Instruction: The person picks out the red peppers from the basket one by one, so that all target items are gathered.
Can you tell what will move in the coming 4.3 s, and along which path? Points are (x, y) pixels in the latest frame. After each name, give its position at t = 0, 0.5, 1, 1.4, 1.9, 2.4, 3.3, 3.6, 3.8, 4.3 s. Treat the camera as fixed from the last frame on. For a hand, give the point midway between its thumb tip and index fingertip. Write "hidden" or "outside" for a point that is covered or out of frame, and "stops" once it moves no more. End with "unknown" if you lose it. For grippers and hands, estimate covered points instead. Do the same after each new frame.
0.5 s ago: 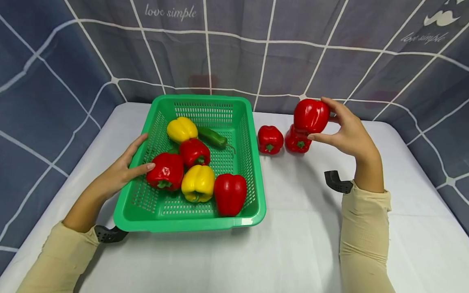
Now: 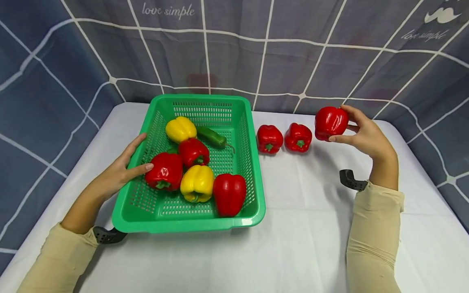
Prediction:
red bell pepper: (331, 123) (332, 128) (329, 133) (328, 136) (326, 138) (325, 139) stops
right hand: (336, 120) (337, 125) (333, 130) (332, 133) (330, 135) (328, 136) (328, 138) (330, 138) (331, 138) (333, 132)

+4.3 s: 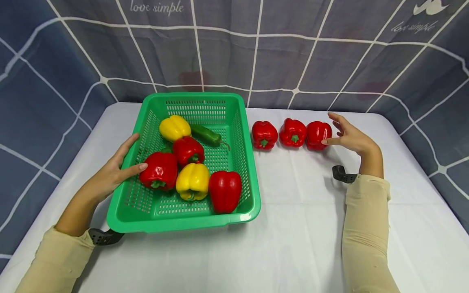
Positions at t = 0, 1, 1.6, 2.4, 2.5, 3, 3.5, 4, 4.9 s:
right hand: (327, 126) (294, 122) (254, 142) (220, 184) (220, 186) stops

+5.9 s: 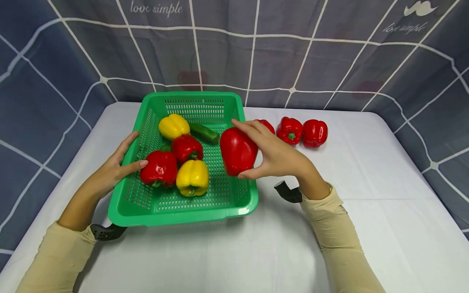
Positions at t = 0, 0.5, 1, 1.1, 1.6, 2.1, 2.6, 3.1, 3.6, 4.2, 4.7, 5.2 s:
long red bell pepper: (238, 151) (256, 145) (270, 143) (272, 141) (273, 141) (272, 141) (269, 143) (268, 144) (266, 145) (263, 148) (261, 152) (259, 155)
right hand: (233, 149) (253, 143) (268, 142) (270, 142) (272, 142) (271, 143) (267, 146) (266, 147) (264, 148) (260, 151) (258, 156) (258, 159)

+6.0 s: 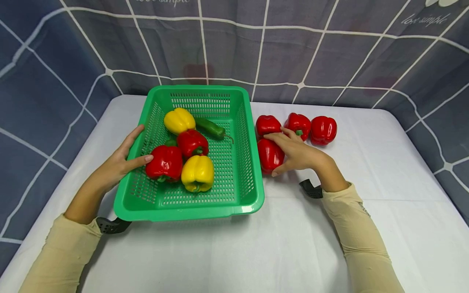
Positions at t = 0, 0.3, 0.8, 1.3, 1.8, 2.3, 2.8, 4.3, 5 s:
long red bell pepper: (270, 155) (270, 157) (274, 167) stops
red bell pepper: (164, 164) (164, 164) (164, 164) (164, 164) (164, 164) (164, 164) (162, 168) (198, 136) (255, 121)
right hand: (267, 156) (268, 156) (272, 152) (252, 122) (187, 124) (161, 161) (157, 166) (195, 134) (255, 119)

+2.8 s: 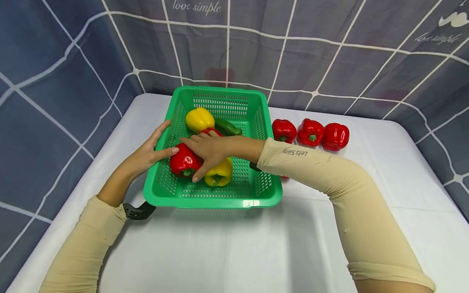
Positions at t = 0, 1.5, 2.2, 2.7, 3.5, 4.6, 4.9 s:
red bell pepper: (185, 161) (223, 133) (279, 123) (313, 126) (328, 148) (325, 159) (325, 159)
right hand: (183, 159) (220, 131) (276, 120) (310, 125) (324, 148) (318, 158) (318, 159)

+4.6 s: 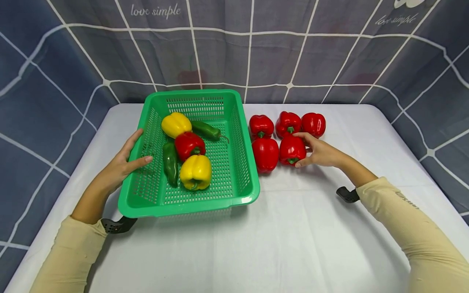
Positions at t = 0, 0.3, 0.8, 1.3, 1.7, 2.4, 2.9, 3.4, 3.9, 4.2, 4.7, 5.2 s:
red bell pepper: (190, 146) (190, 146) (190, 146) (190, 146) (190, 146) (190, 146) (190, 146) (190, 146) (186, 145) (187, 145) (188, 136) (208, 119)
right hand: (293, 150) (294, 151) (295, 150) (300, 139) (291, 122) (218, 105) (184, 105) (177, 130) (180, 144) (181, 146) (181, 135) (201, 116)

